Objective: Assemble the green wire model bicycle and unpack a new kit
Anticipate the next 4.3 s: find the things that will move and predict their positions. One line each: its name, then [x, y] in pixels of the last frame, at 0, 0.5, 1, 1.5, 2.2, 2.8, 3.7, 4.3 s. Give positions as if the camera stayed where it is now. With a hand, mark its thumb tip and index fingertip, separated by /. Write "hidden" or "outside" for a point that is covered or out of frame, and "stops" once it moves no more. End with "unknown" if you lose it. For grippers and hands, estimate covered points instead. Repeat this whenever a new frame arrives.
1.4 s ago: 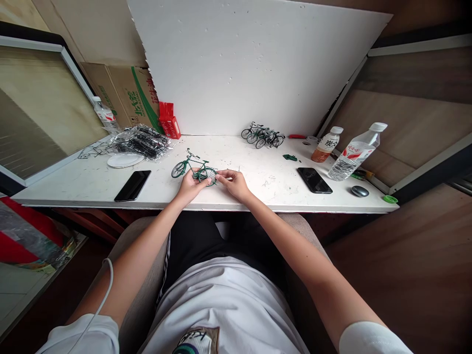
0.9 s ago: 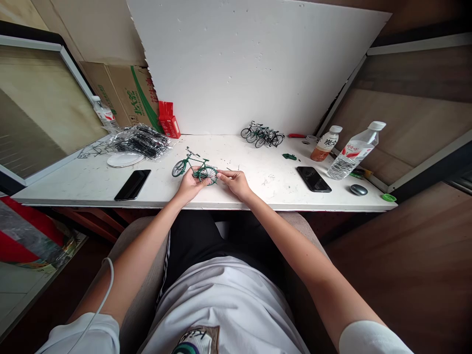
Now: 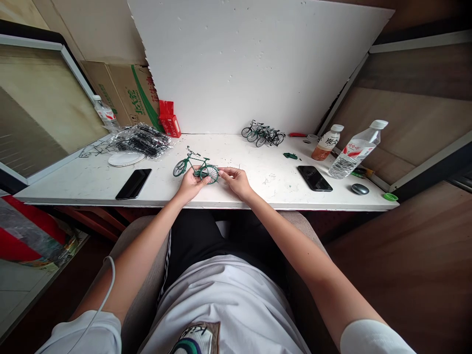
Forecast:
right hand: [218, 172]/[216, 170] [218, 171]/[217, 170] [218, 171]/[217, 170] [219, 171]/[217, 170] [216, 174]/[217, 171] [216, 174]/[217, 170] [239, 170]/[236, 167] [220, 165]/[219, 170]

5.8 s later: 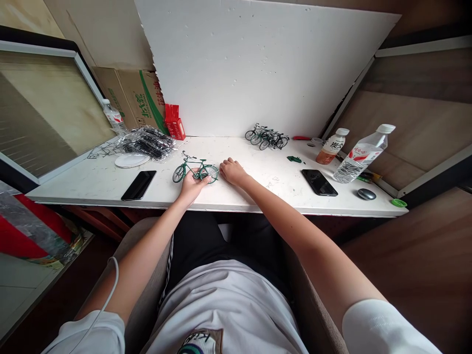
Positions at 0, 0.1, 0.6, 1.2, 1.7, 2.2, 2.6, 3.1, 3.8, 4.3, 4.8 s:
right hand: [221, 169]/[221, 171] [222, 171]/[222, 172] [220, 174]/[219, 174] [215, 179]/[215, 180] stops

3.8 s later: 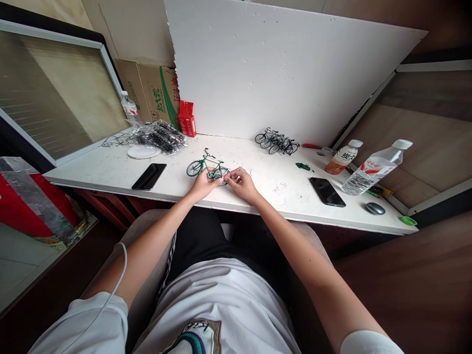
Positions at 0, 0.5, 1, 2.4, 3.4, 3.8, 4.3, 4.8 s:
right hand: [224, 177]/[225, 178] [224, 177]/[225, 178] [225, 179]/[225, 180] [237, 181]/[229, 184] [235, 173]/[228, 175] stops

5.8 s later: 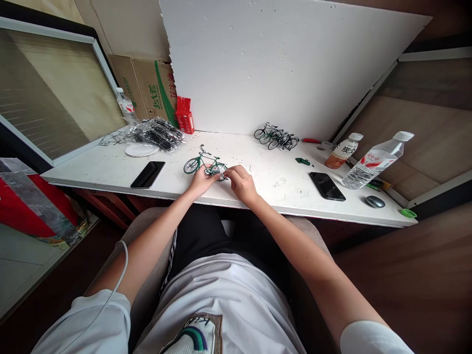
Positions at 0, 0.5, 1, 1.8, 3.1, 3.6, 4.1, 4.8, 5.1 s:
right hand: [232, 174]/[222, 176] [233, 173]/[223, 177] [224, 172]/[230, 178] [224, 175]/[228, 178] [224, 177]/[226, 179] [225, 164]/[219, 178] [224, 176]/[229, 178] [225, 166]/[221, 179] [222, 175]/[224, 181]

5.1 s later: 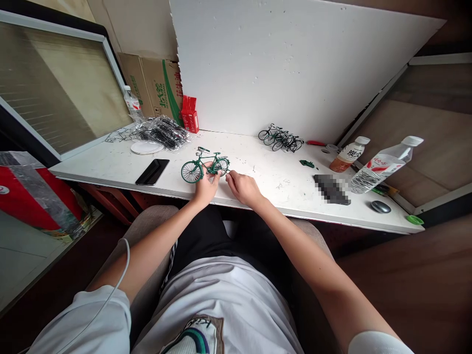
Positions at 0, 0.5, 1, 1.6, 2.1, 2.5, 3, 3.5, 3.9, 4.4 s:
green wire model bicycle: [206, 166] [202, 167] [201, 170] [205, 167] [203, 166] [202, 166] [205, 162] [207, 166] [213, 168] [215, 174]
small thin screwdriver: [228, 174] [227, 174] [226, 175] [226, 177] [225, 177] [225, 175] [232, 172] [239, 167] [244, 167] [244, 167]
left hand: [221, 171]/[214, 163] [220, 172]/[211, 163] [219, 173]/[210, 165] [221, 174]/[212, 166] [221, 172]/[212, 165] [218, 172]/[211, 161] [222, 171]/[213, 163] [224, 171]/[215, 165] [230, 177]/[223, 169] [231, 181]/[225, 174]
right hand: [226, 175]/[228, 181] [226, 178]/[226, 181] [225, 169]/[222, 184] [226, 179]/[229, 182] [223, 172]/[221, 184] [227, 168]/[219, 181] [232, 170]/[230, 180] [233, 163]/[238, 171] [234, 164]/[237, 169] [237, 165]/[237, 169]

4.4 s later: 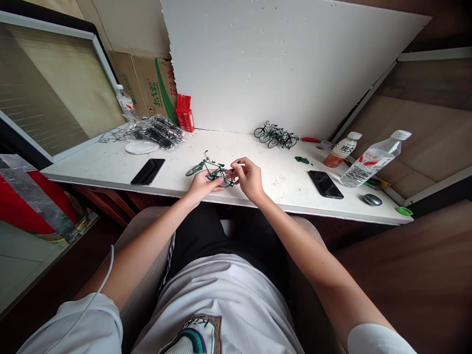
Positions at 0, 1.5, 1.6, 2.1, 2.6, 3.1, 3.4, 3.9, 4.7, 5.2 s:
green wire model bicycle: [211, 171] [214, 161] [214, 160] [213, 162] [213, 161] [214, 161] [213, 161] [214, 160] [216, 155] [214, 159]
small thin screwdriver: [240, 164] [239, 156] [239, 155] hidden hidden hidden [260, 147] [262, 162] stops
left hand: [227, 178]/[222, 171] [230, 168]/[223, 163] [229, 168]/[223, 162] [228, 168]/[222, 163] [227, 168]/[221, 164] [228, 169]/[222, 163] [229, 169]/[220, 163] [229, 166]/[221, 161] [226, 164]/[216, 157] [216, 158]/[217, 160]
right hand: [232, 162]/[233, 167] [231, 155]/[232, 160] [232, 153]/[232, 158] [234, 160]/[230, 161] [235, 163]/[231, 163] [233, 154]/[231, 160] [252, 144]/[250, 146] [262, 165]/[260, 162] [231, 160]/[232, 162] [228, 169]/[225, 168]

